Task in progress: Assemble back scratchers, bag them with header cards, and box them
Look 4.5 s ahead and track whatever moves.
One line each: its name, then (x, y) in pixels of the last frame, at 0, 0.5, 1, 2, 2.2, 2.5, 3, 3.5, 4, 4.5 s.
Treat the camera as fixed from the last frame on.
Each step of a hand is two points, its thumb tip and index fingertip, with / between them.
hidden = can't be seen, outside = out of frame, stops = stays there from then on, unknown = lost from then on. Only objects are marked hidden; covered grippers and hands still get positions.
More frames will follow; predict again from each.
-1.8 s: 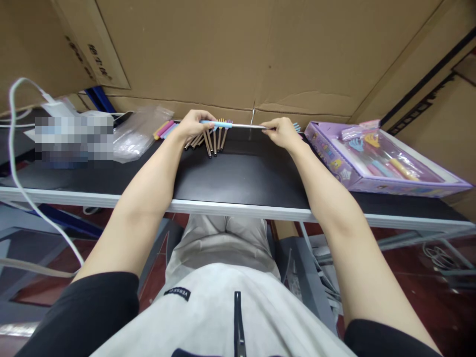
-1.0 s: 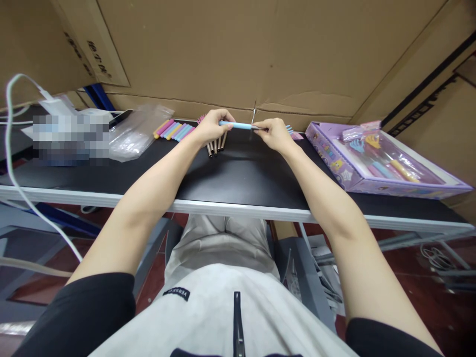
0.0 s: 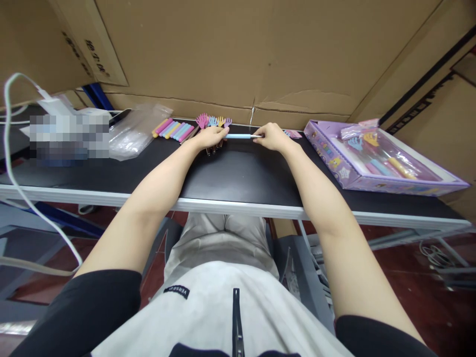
blue claw back scratcher with telescopic metal rod: (258, 136) (260, 129) (261, 125) (253, 140) (253, 141) (253, 141) (252, 140) (245, 144) (248, 121) (252, 117)
light blue handle grip: (238, 136) (238, 127) (241, 124) (251, 150) (252, 150) (252, 150) (252, 151) (235, 157) (232, 128) (231, 127)
left hand: (230, 127)/(224, 141) (226, 119)/(220, 136) (232, 115)/(223, 133) (245, 149)/(244, 155) (240, 149)/(238, 154) (239, 150)/(237, 153) (239, 150)/(237, 153) (242, 148)/(239, 150) (238, 129)/(240, 129) (237, 127)/(237, 129)
right hand: (251, 142)/(249, 139) (253, 133)/(250, 131) (258, 128)/(252, 123) (254, 140)/(249, 140) (254, 140)/(251, 143) (254, 141)/(252, 141) (254, 141)/(247, 133) (248, 144)/(240, 145) (263, 115)/(256, 104) (256, 96)/(262, 114)

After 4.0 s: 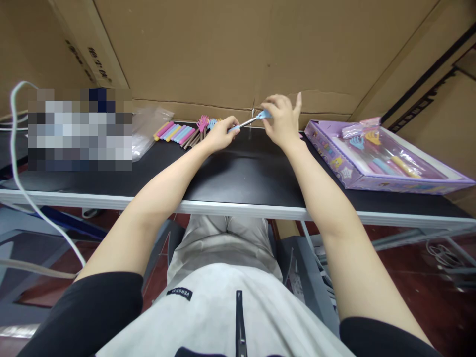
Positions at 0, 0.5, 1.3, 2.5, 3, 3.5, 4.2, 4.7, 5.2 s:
blue claw back scratcher with telescopic metal rod: (248, 122) (252, 119) (255, 119) (252, 117) (247, 111) (256, 113) (253, 129) (250, 137) (251, 136)
light blue handle grip: (232, 130) (231, 129) (195, 125) hidden (213, 114) (198, 118) (250, 140) (250, 147) (250, 147)
left hand: (239, 131)/(240, 130) (238, 129)/(237, 131) (204, 126)/(200, 127) unknown
right hand: (263, 116)/(256, 106) (256, 98)/(262, 115) (319, 92)/(304, 115) (270, 94)/(268, 115) (279, 91)/(274, 115) (304, 96)/(299, 113) (270, 134)/(267, 137) (268, 140)/(266, 144) (267, 146)/(264, 148)

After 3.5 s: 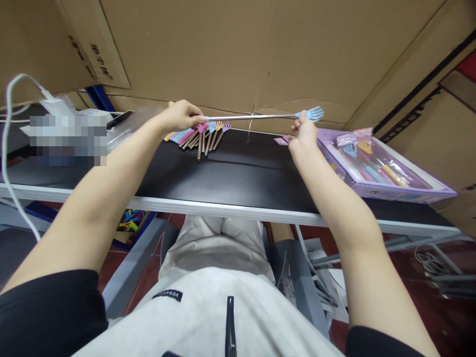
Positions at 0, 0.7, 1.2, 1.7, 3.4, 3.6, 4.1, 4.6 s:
blue claw back scratcher with telescopic metal rod: (254, 117) (251, 132) (248, 141) stops
light blue handle grip: (198, 119) (248, 143) (247, 151) stops
long clear plastic bag: hidden hidden hidden hidden (144, 123) (145, 117) (195, 94) (207, 113)
left hand: (207, 120)/(205, 125) (250, 137)/(249, 141) (249, 145)/(245, 138) (250, 142)/(252, 137) (148, 139)/(133, 126) (144, 119)/(141, 117) (208, 106)/(201, 105) (187, 97)/(190, 108)
right hand: (301, 103)/(296, 119) (267, 138)/(265, 142) (266, 144)/(264, 148) (265, 149)/(262, 151) (261, 150)/(260, 150) (261, 150)/(260, 150) (234, 122)/(237, 126) (246, 133)/(246, 135)

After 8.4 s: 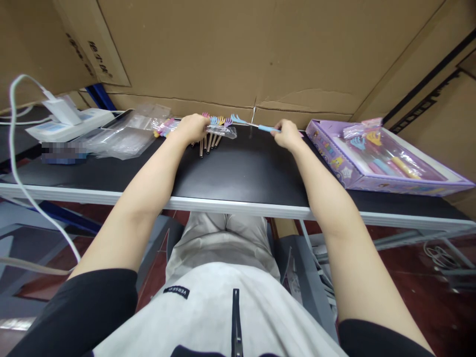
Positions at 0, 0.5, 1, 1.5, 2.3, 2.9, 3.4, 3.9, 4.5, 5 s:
blue claw back scratcher with telescopic metal rod: (255, 125) (256, 130) (243, 132) (224, 133) (209, 125) (247, 144) (243, 144) (239, 144) stops
light blue handle grip: (269, 129) (275, 129) (260, 131) (242, 134) (233, 133) (242, 156) (242, 156) (233, 158) stops
long clear plastic bag: (196, 128) (193, 126) (200, 131) (207, 133) (205, 123) (247, 146) (246, 147) (240, 149) stops
pink header card: (295, 133) (295, 133) (295, 133) (295, 133) (295, 133) (295, 133) (295, 133) (295, 133) (291, 130) (296, 121)
left hand: (203, 131)/(209, 132) (203, 129)/(209, 129) (213, 134)/(218, 133) (223, 138)/(228, 137) (224, 130)/(231, 130) (245, 147)/(248, 146) (239, 147)/(249, 149) (239, 150)/(246, 147) stops
right hand: (271, 134)/(271, 132) (275, 135)/(279, 130) (258, 136)/(260, 133) (241, 137)/(238, 127) (232, 137)/(245, 137) (243, 149)/(245, 147) (265, 133)/(258, 129) (290, 131)/(307, 124) (290, 134)/(305, 128) (301, 123)/(304, 120)

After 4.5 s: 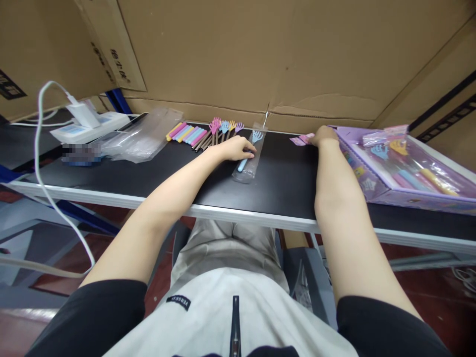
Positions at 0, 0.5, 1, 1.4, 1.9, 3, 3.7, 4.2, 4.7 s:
blue claw back scratcher with telescopic metal rod: (249, 150) (249, 149) (249, 149) (249, 150) (245, 149) (244, 153) (240, 154) (234, 156) (232, 156)
light blue handle grip: (243, 164) (243, 163) (242, 163) (240, 163) (226, 158) (223, 158) (224, 160) (216, 161) (213, 161)
long clear plastic bag: (250, 154) (250, 153) (250, 153) (250, 153) (245, 150) (247, 152) (238, 157) (233, 158) (233, 157)
pink header card: (306, 138) (312, 128) (296, 124) (280, 136) (284, 140) (290, 141) (292, 135) (280, 141) (283, 138)
left hand: (249, 155)/(257, 153) (250, 155)/(257, 153) (249, 156)/(256, 153) (248, 155)/(256, 154) (237, 155)/(254, 153) (235, 156)/(253, 155) (272, 149)/(269, 136) (276, 152)/(271, 136) (270, 157)/(273, 142)
right hand: (303, 140)/(320, 135) (315, 130)/(319, 127) (303, 121)/(299, 118) (284, 134)/(281, 129) (285, 140)/(284, 133) (290, 140)/(287, 136) (286, 133)/(290, 134) (275, 139)/(282, 138) (279, 135)/(284, 133)

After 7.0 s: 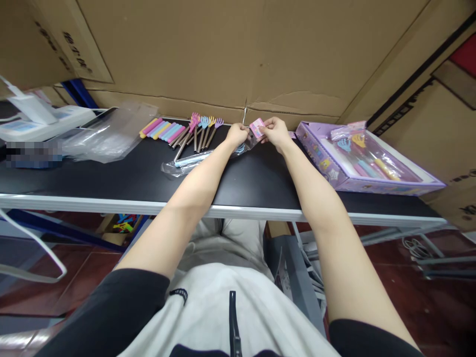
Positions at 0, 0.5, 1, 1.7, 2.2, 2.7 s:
blue claw back scratcher with telescopic metal rod: (210, 155) (211, 154) (211, 155) (221, 149) (223, 148) (224, 147)
light blue handle grip: (189, 161) (190, 160) (189, 160) (202, 156) stops
long clear plastic bag: (210, 156) (211, 155) (210, 156) (221, 149) (223, 148) (224, 147)
left hand: (248, 130)/(249, 133) (248, 131)/(250, 133) (248, 130)/(249, 132) (257, 142)/(253, 133) stops
right hand: (254, 129)/(262, 124) (257, 133)/(261, 127) (251, 132)/(257, 131) (261, 131)/(264, 129) (261, 130)/(264, 128) (265, 126)/(264, 128)

